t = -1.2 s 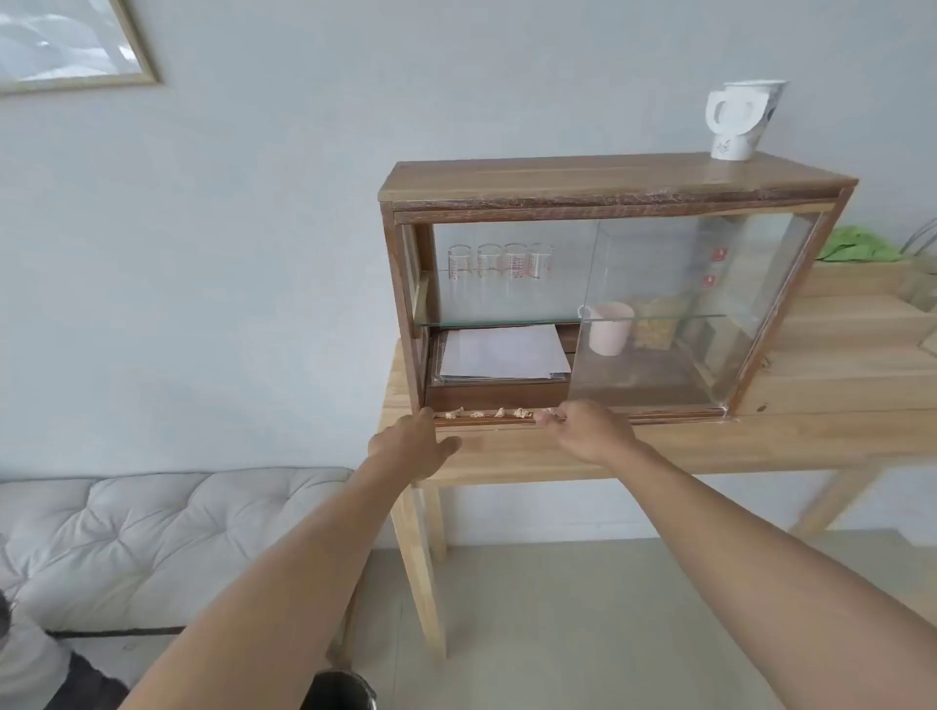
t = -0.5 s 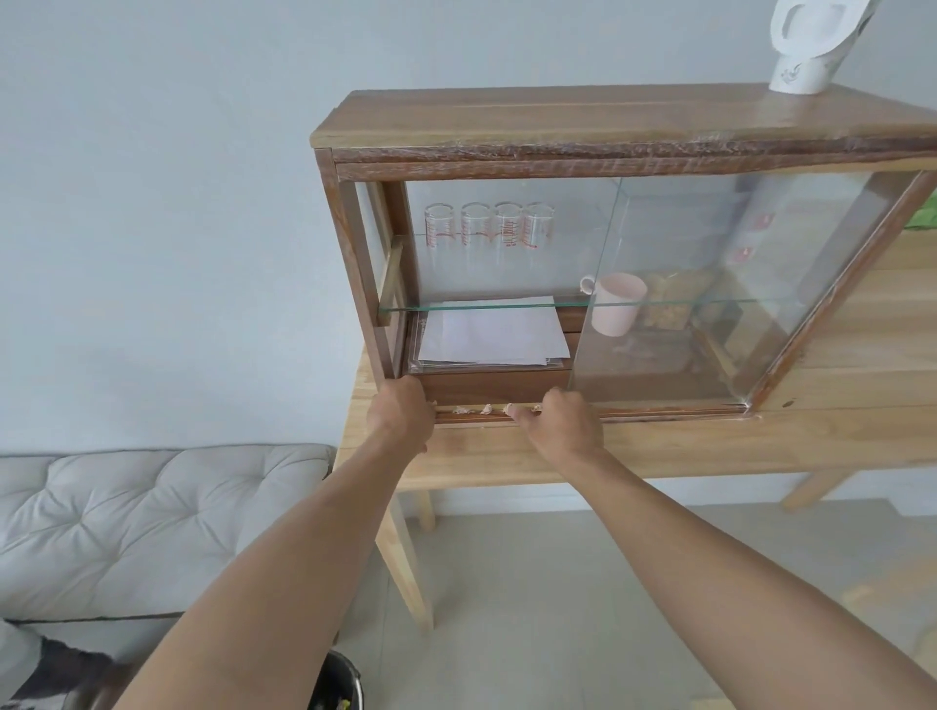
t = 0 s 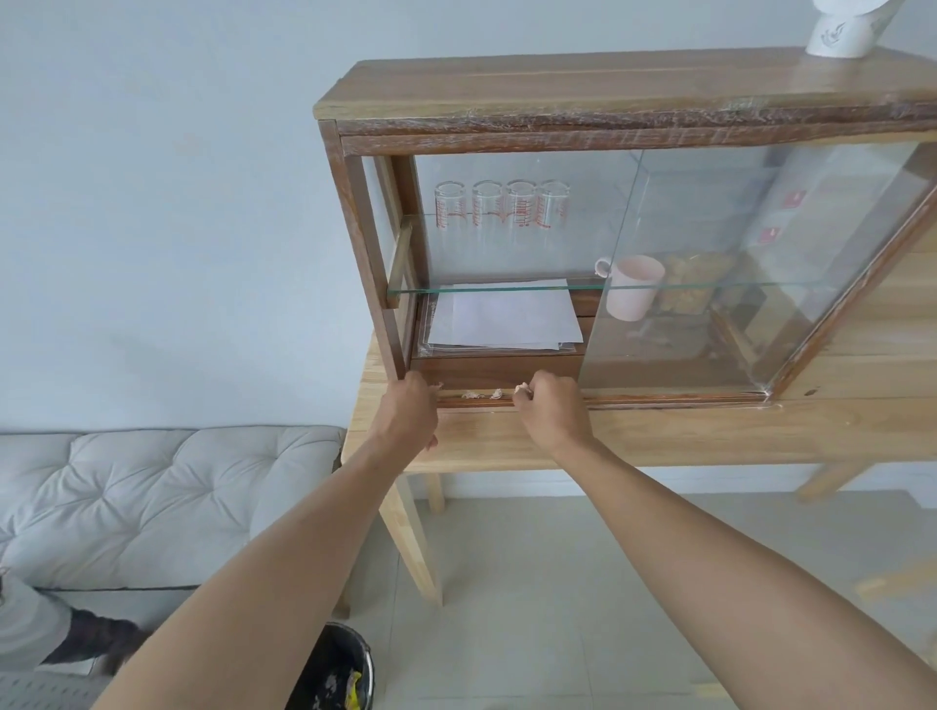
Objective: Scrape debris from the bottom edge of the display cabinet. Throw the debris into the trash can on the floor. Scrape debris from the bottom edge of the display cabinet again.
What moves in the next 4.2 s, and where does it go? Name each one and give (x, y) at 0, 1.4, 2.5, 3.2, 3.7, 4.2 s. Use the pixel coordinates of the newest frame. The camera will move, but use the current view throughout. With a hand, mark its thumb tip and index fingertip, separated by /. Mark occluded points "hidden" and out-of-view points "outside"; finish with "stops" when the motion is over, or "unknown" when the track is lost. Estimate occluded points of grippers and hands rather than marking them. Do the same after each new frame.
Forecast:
clump of pale debris scraps: (438, 386) (292, 696) outside stops
clump of pale debris scraps: (521, 389) (329, 667) (320, 693) stops
small pale debris scrap: (496, 394) (496, 394) (496, 394) (496, 395) (492, 395) (380, 483)
left hand: (427, 389)/(422, 403) (274, 705)/outside (298, 535)/(283, 524) (472, 395)/(458, 382) (450, 392)/(452, 396) (315, 484)/(321, 490)
right hand: (526, 387)/(535, 402) (310, 671)/(326, 669) (370, 514)/(384, 500) (499, 397)/(504, 384) (494, 400)/(492, 402) (378, 490)/(379, 494)

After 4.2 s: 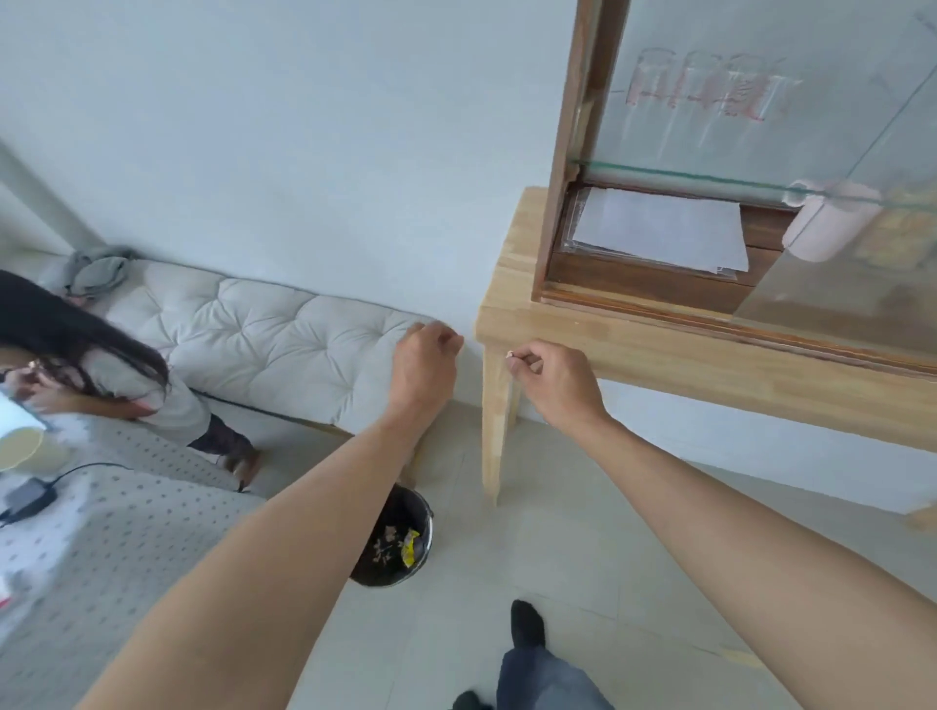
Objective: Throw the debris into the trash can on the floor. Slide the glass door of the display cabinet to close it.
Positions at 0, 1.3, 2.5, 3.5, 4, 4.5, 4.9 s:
sliding glass door: (871, 242) (871, 242) (871, 242) (905, 222) (817, 211) (814, 212) (780, 206)
left hand: (451, 340)/(453, 349) (350, 558)/(342, 563) (579, 308)/(551, 276) (583, 270)/(544, 204) (590, 269)/(550, 203) (587, 271)/(544, 204) (595, 274)/(548, 201)
right hand: (510, 358)/(508, 364) (400, 519)/(404, 504) (775, 329)/(771, 347) (686, 316)/(780, 226) (796, 327)/(846, 250) (874, 349)/outside (868, 354)/(932, 252)

